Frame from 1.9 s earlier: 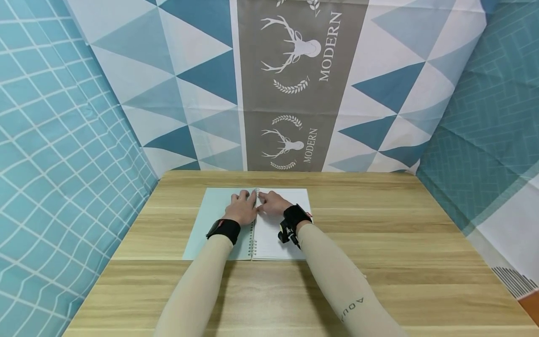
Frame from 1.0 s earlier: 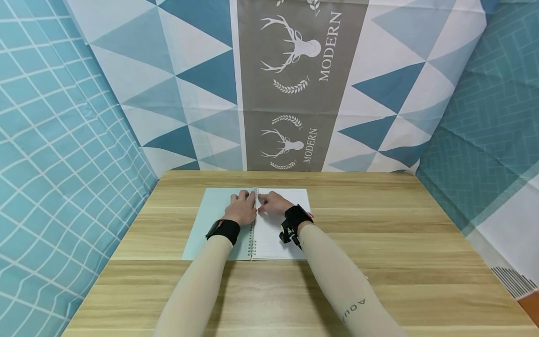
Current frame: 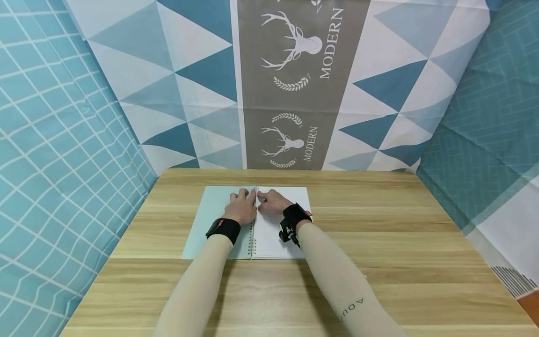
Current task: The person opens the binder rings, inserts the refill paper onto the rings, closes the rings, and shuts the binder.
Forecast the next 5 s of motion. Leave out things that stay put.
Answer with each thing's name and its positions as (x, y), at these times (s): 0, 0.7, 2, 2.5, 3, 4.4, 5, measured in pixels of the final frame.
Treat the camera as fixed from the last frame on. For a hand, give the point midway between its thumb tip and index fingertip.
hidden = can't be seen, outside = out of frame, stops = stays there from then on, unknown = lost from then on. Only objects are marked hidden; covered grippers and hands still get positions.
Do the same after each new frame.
right hand: (252, 200) (252, 200) (253, 203) (253, 201) (251, 201) (251, 201) (266, 207)

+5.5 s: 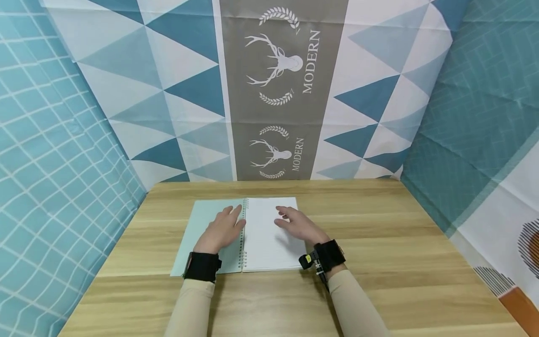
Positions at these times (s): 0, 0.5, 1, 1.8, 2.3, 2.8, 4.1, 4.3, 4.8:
left hand: (236, 213) (237, 211) (243, 232) (244, 256) (243, 257) (243, 259) (168, 238) (169, 232) (174, 235)
right hand: (271, 214) (275, 206) (265, 223) (255, 252) (260, 257) stops

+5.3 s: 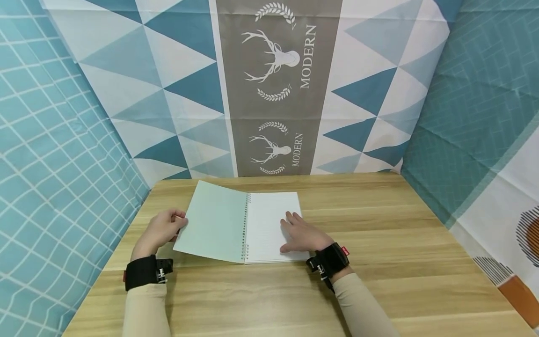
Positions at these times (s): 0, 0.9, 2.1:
mint green ring binder notebook: (243, 226) (259, 223) (275, 226)
left hand: (179, 219) (223, 188) unknown
right hand: (275, 237) (273, 197) unknown

